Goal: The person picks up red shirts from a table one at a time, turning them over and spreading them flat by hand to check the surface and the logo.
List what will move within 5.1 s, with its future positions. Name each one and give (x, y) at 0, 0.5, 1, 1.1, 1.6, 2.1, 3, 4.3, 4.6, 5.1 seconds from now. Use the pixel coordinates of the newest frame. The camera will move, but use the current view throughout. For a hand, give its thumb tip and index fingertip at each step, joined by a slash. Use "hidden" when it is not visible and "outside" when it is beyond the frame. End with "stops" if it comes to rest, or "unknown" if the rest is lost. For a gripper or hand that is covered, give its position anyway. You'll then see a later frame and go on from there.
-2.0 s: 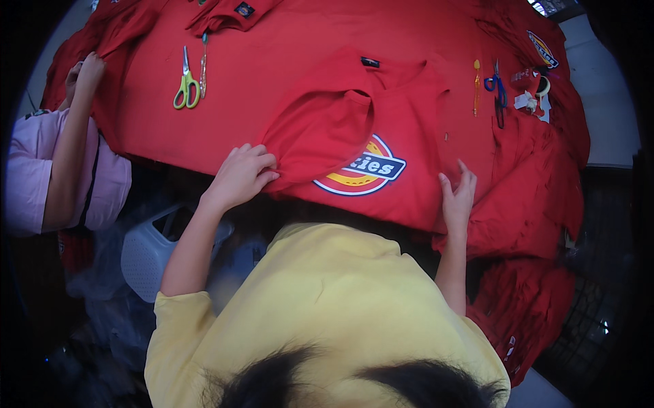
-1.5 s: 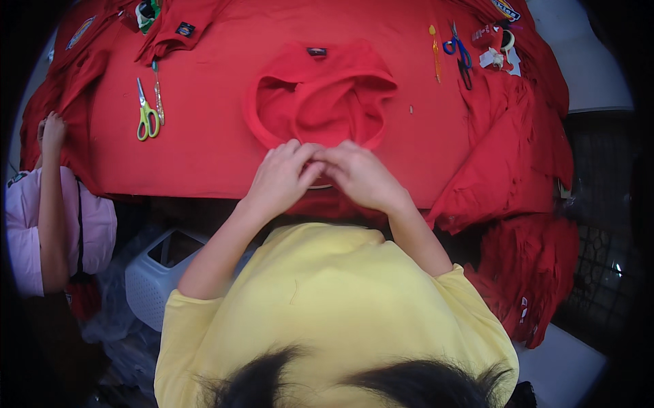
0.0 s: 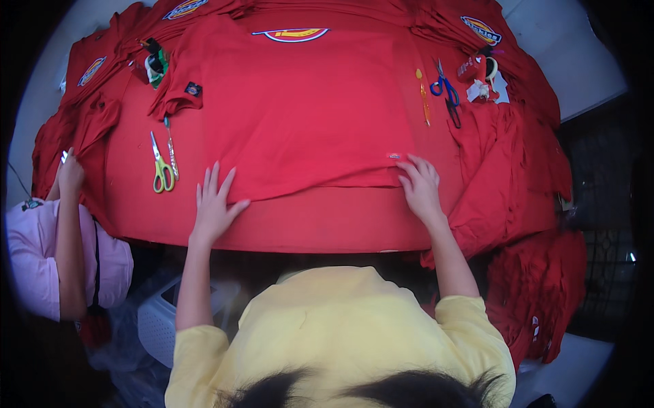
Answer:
red logo T-shirt: (305, 107) (308, 124) (308, 124) (309, 123) (313, 126) (313, 126) (311, 128) (382, 118) outside (303, 149)
black thread snips: (453, 113) (453, 113) (453, 113) (453, 113) (453, 113) (442, 127) (407, 161) hidden (449, 131) (449, 131)
left hand: (245, 202)/(232, 172) (199, 206)/(197, 198) (210, 209)/(208, 189) (211, 209)/(213, 191) (319, 197)/(320, 174) (399, 167)/(396, 157) (396, 152)/(392, 152) (113, 101)/(112, 88) unknown
right hand: (403, 179)/(402, 166) (417, 183)/(426, 175) (416, 168)/(416, 160) (402, 160)/(404, 156) (434, 136)/(433, 136) (437, 118)/(438, 113) (408, 164)/(412, 159) (567, 178)/(578, 162) (584, 68)/(583, 54) (445, 214)/(437, 208)

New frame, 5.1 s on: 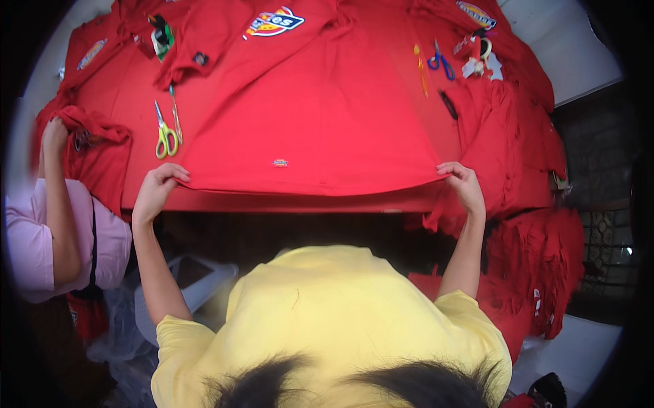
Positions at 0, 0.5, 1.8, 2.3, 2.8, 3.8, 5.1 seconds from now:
red logo T-shirt: (312, 112) (317, 127) (316, 120) (293, 132) (244, 153) (315, 135) (307, 126)
left hand: (178, 183)/(184, 181) (278, 145)/(278, 123) (289, 78)/(292, 59) (181, 197)/(180, 205) (118, 202)/(112, 208) (268, 143)/(267, 121) (288, 66)/(284, 46)
right hand: (447, 180)/(440, 174) (358, 145)/(361, 125) (348, 77)/(346, 65) (261, 41)/(253, 40) (233, 94)/(229, 80) (345, 155)/(349, 130) (315, 60)/(320, 41)

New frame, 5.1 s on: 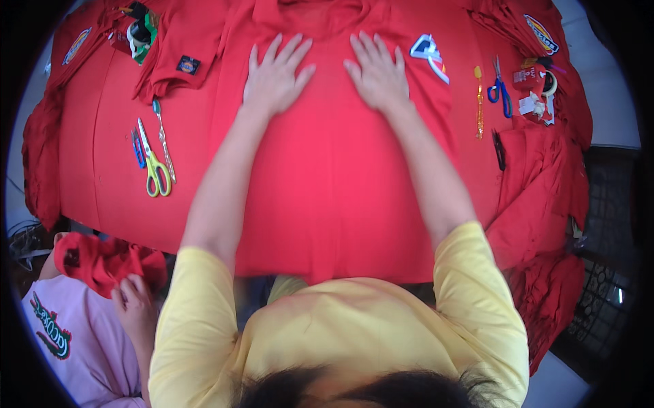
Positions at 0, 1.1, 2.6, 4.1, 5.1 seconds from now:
red logo T-shirt: (329, 143) (337, 164) (378, 164) (338, 184) (326, 341)
left hand: (310, 69)/(307, 40) (333, 268)/(329, 258) unknown
right hand: (347, 64)/(357, 36) (339, 255)/(330, 248) unknown

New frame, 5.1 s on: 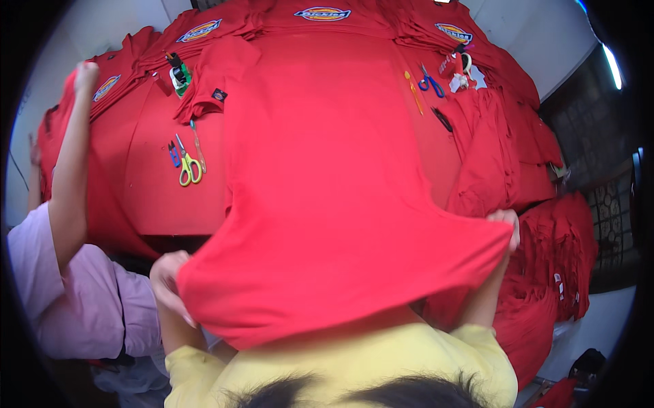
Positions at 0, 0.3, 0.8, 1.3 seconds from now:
red logo T-shirt: (327, 194) (323, 154) (324, 146) (312, 150)
left hand: (181, 320)/(187, 298) (246, 162)/(251, 153) (278, 168)/(293, 168) (327, 280)/(338, 225)
right hand: (514, 251)/(505, 245) (412, 153)/(402, 151) (381, 170)/(374, 178) (333, 286)/(326, 228)

